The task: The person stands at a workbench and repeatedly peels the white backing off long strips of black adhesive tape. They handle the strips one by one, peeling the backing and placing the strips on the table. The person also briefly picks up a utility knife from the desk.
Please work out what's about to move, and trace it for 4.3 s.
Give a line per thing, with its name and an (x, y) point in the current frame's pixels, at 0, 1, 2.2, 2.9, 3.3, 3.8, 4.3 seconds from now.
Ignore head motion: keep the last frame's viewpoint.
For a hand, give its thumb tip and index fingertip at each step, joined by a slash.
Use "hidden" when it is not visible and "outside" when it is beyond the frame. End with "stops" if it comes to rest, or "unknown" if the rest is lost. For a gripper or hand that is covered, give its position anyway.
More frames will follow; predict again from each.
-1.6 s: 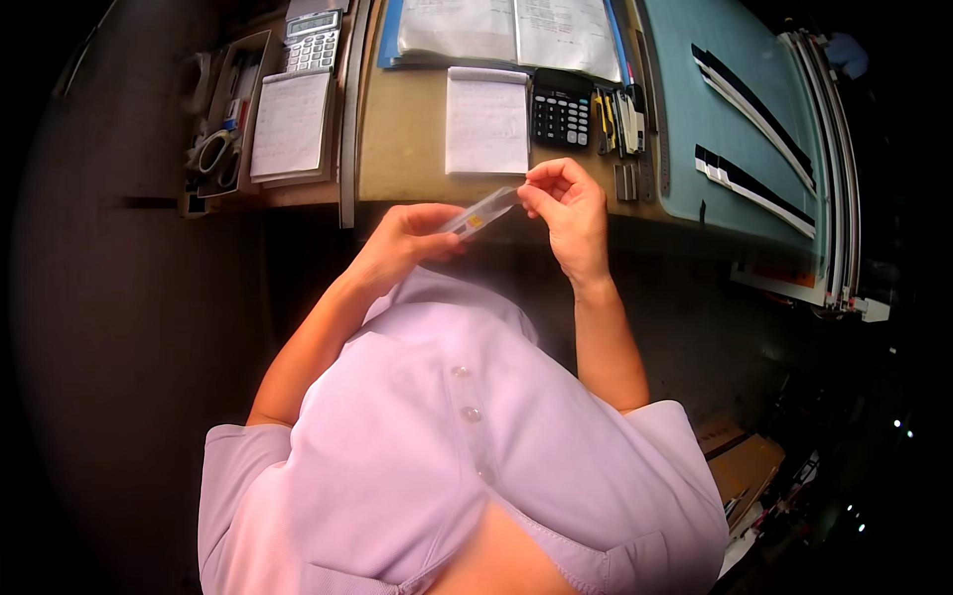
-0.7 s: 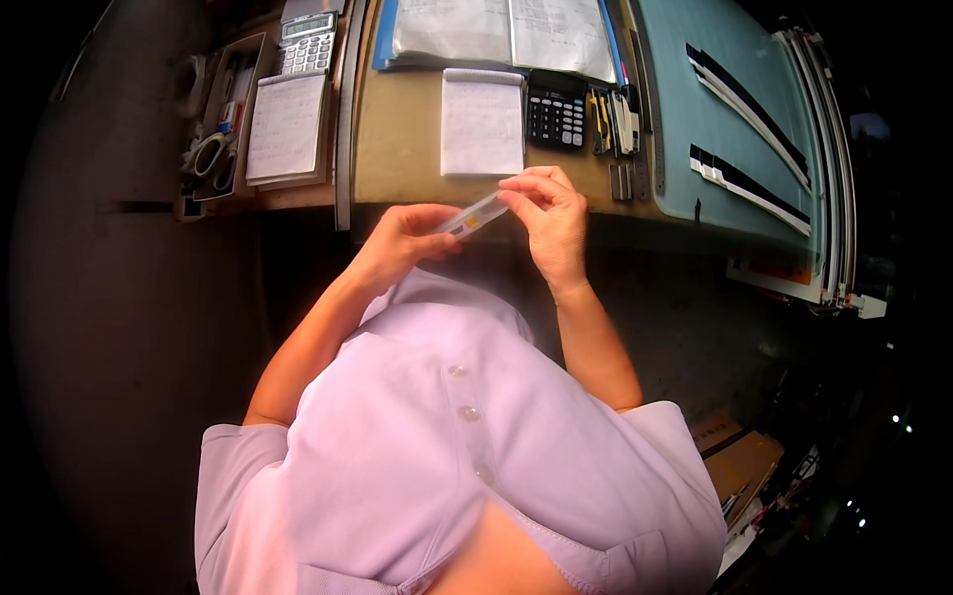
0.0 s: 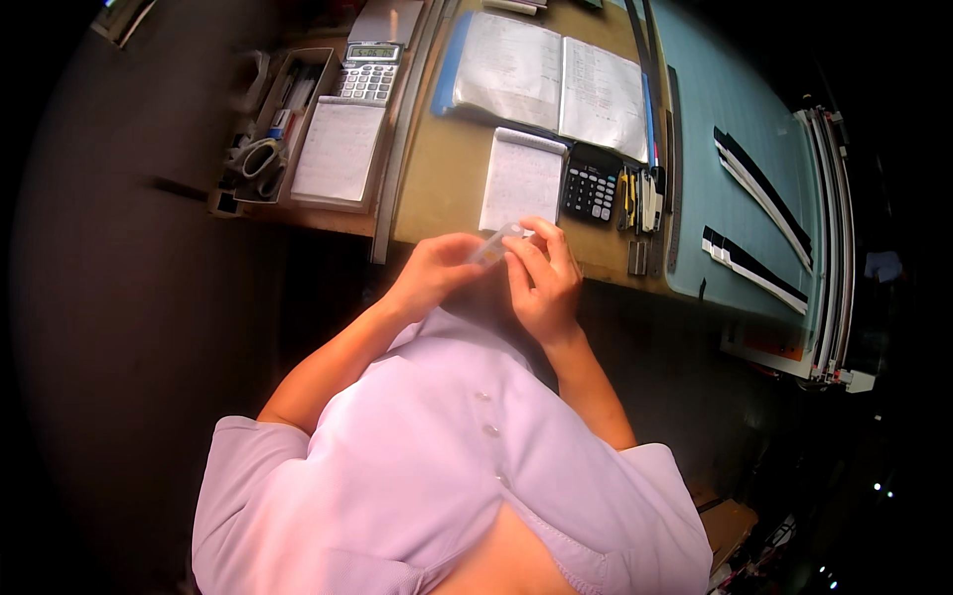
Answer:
small dark cutter blade: (701, 289) (701, 289) (711, 291) (700, 327) (761, 339) (810, 384) hidden
left hand: (483, 270)/(489, 255) (135, 8)/(133, 16) (528, 282)/(495, 291) (636, 300)/(611, 306) (707, 321)/(695, 326) (786, 380)/(785, 381) (799, 360)/(798, 359)
right hand: (510, 259)/(512, 237) (568, 288)/(566, 281) (694, 302)/(695, 301) (684, 328)/(687, 335) (735, 344)/(735, 343) (786, 385)/(785, 385) (801, 364)/(799, 362)

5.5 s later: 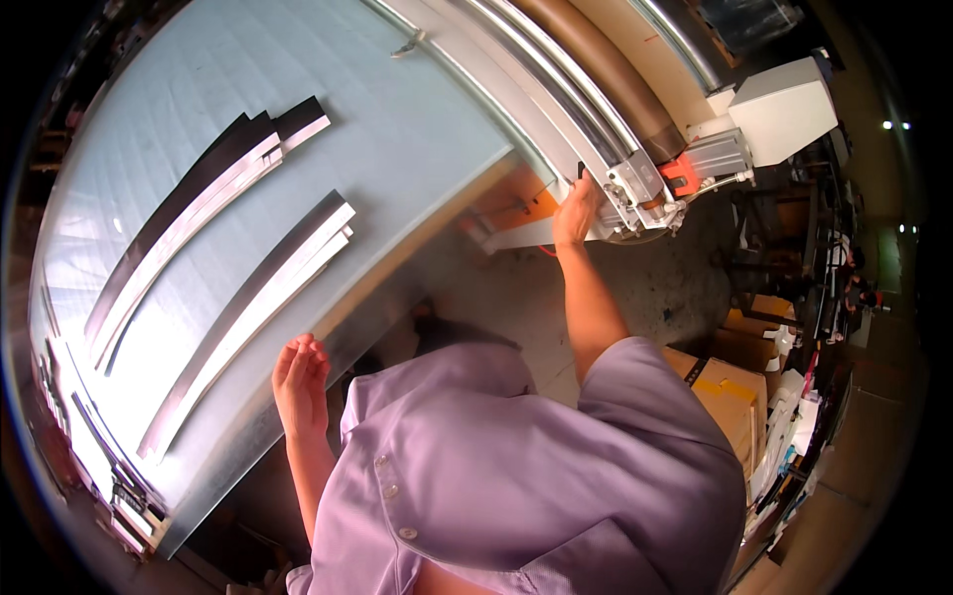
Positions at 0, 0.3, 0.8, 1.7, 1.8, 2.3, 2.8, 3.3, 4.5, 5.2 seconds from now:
small dark cutter blade: (581, 171) (570, 156) (551, 157) stops
thin bundle of black-and-white strips: (246, 305) (246, 305) (246, 305) (263, 321) (227, 297) (182, 207) (217, 320) (186, 238) (171, 233) (188, 217)
thick stack of black-and-white strips: (186, 208) (186, 208) (186, 208) (186, 208) (186, 208) (186, 208) (186, 208) (247, 360) (198, 302) (183, 300)
left hand: (300, 345)/(307, 338) (298, 349)/(304, 342) (279, 355)/(264, 342) (233, 357)/(202, 336) (203, 339)/(173, 319) (157, 228)/(145, 239) (208, 319)/(188, 310) (232, 367)/(192, 359) (254, 396)/(228, 378) (244, 383)/(218, 365)
right hand: (573, 186)/(577, 179) (570, 160)/(571, 163) (492, 167)/(494, 153) (294, 273)/(252, 259) (269, 249)/(226, 236) (228, 184)/(214, 157) (287, 275)/(254, 246) (271, 168)/(231, 153) (274, 265)/(225, 229) (296, 122)/(266, 106)

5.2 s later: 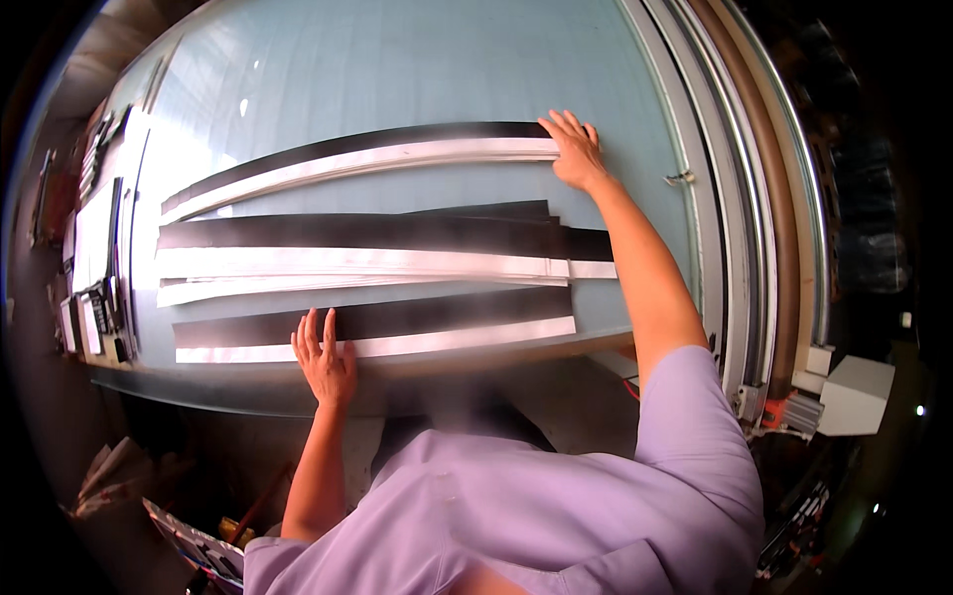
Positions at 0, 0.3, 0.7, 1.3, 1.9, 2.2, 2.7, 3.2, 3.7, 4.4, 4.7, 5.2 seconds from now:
thin bundle of black-and-white strips: (395, 146) (383, 150) (393, 159) (244, 146) (378, 148) (392, 143) (388, 149) (415, 197) stops
black strip with white edge: (380, 329) (395, 308) stops
white-backed black strip: hidden hidden hidden hidden hidden hidden hidden (371, 317) (402, 330) (412, 333) (410, 332) (407, 353)
left hand: (343, 342)/(331, 310) (352, 249)/(338, 215) (331, 177)/(355, 182) outside (349, 157)/(369, 141) (365, 152)/(380, 116) (392, 257)/(373, 208) (469, 366)/(477, 339) (517, 324)/(505, 325) (515, 316)/(502, 315) (516, 317)/(502, 315) (373, 344)/(353, 351)
right hand: (556, 159)/(541, 119) (473, 170)/(455, 123) (501, 162)/(495, 140) (401, 296)/(431, 231) (486, 257)/(492, 241) (591, 185)/(595, 183) (553, 161)/(550, 155) (541, 353)/(532, 348) (566, 304)/(556, 297) (566, 303)/(554, 299) (558, 308)/(555, 298) (562, 312)/(560, 298)

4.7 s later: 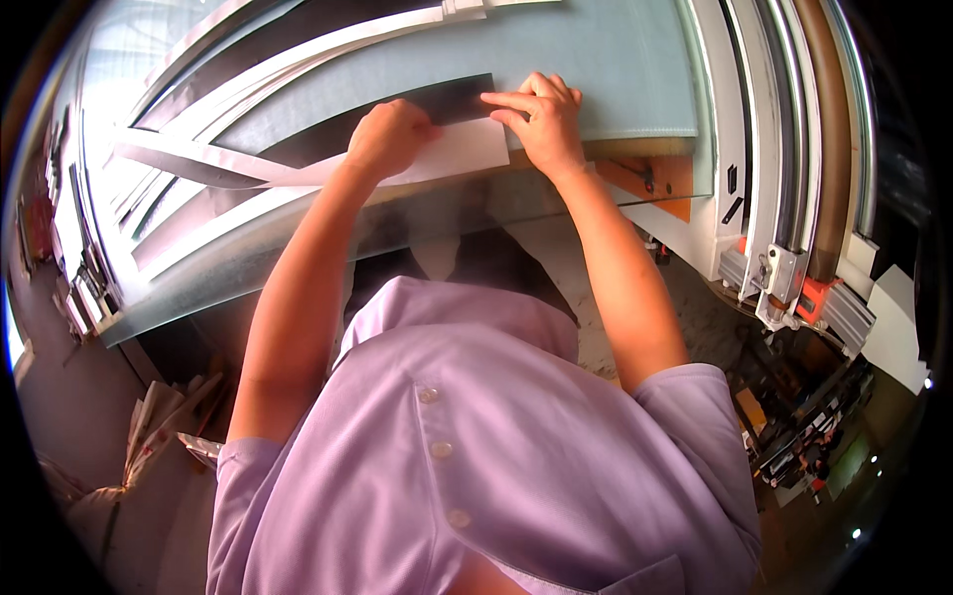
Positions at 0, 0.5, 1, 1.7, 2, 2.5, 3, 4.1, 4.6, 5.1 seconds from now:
white-backed black strip: (301, 176) (318, 200) (342, 198) (343, 199) (344, 199) (334, 201) (332, 211) (303, 212) (320, 212) (314, 214)
left hand: (437, 131)/(424, 133) (278, 201)/(263, 214) (273, 199)/(265, 207) (272, 199)/(266, 206) (273, 197)/(267, 205) (279, 195)/(269, 206) (284, 201)/(272, 212) (163, 256)/(161, 256) (167, 253)/(165, 256) (169, 262)/(155, 263)
right hand: (495, 114)/(486, 100) (500, 118)/(492, 99) (517, 118)/(507, 97) (519, 118)/(511, 97) (521, 118)/(510, 97) (478, 119)/(464, 95) (364, 126)/(382, 65) (340, 131)/(349, 84) (344, 130)/(358, 81) (340, 131)/(349, 86)

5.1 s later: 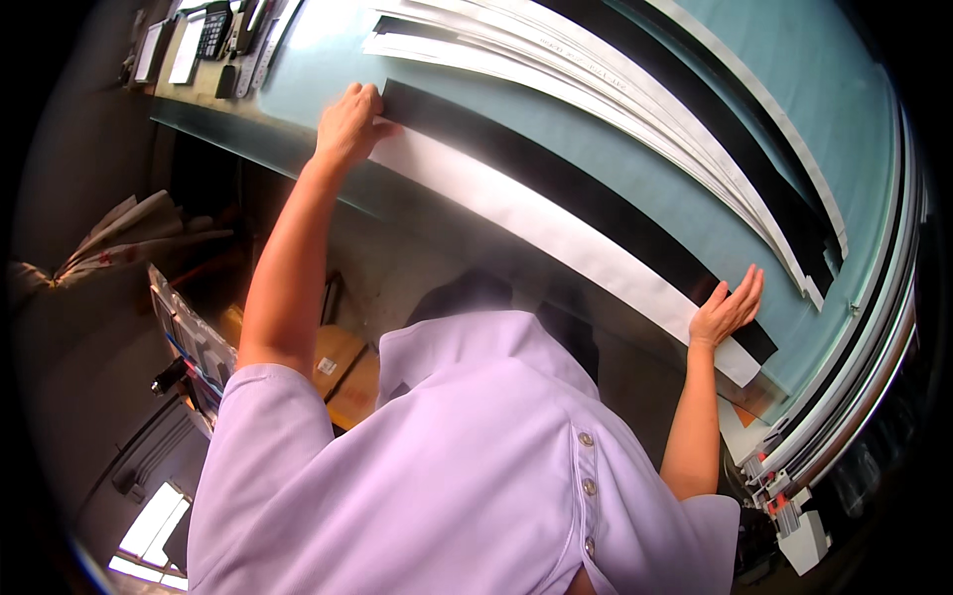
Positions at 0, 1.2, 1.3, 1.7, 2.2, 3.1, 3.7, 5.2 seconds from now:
black strip with white edge: (581, 189) (571, 241) (571, 237) (605, 200) (629, 192) stops
white-backed black strip: (563, 235) (601, 271) (603, 268) (640, 245) (777, 359) stops
black strip with white edge: hidden hidden hidden hidden (658, 103) (574, 233) (578, 232) (583, 220)
left hand: (393, 126)/(372, 108) (401, 88)/(377, 45) (398, 83)/(374, 40) (407, 45)/(376, 7) (616, 156)/(645, 111) (616, 277)/(638, 269) (626, 289)/(645, 269) (629, 276)/(658, 252)
right hand: (727, 279)/(755, 264) (750, 306)/(784, 301) (755, 308)/(788, 303) (778, 288)/(804, 291) (780, 243)/(779, 237) (821, 227)/(823, 223) (817, 222)/(819, 219) (829, 277)/(827, 272)

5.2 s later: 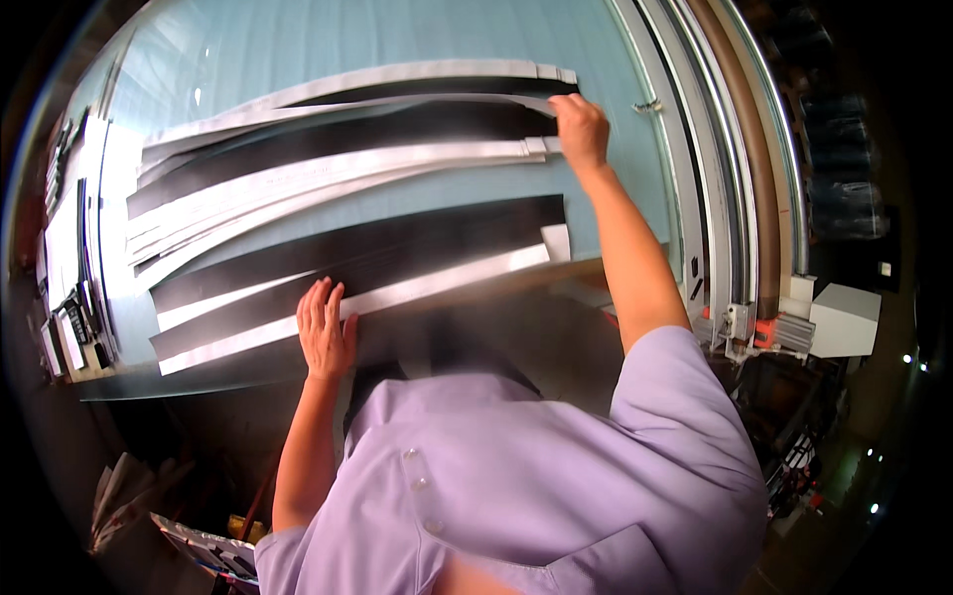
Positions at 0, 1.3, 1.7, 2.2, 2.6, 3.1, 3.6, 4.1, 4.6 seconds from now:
white-backed black strip: (357, 109) (376, 302) (376, 303) (378, 304) (373, 320) (347, 327) (348, 328) (354, 326) (346, 322)
left hand: (351, 314)/(339, 283) (482, 270)/(472, 271) (483, 272)/(474, 272) (480, 276)/(460, 278) (300, 329)/(287, 336) (296, 326)/(286, 332) (300, 323)/(289, 331) (297, 323)/(287, 331) (337, 306)/(323, 316)
right hand: (556, 116)/(549, 115) (537, 244)/(521, 239) (537, 244)/(522, 238) (525, 252)/(523, 236) (533, 254)/(529, 234) (545, 252)/(539, 231) (505, 249)/(499, 222) (438, 244)/(464, 197) (411, 248)/(420, 207)

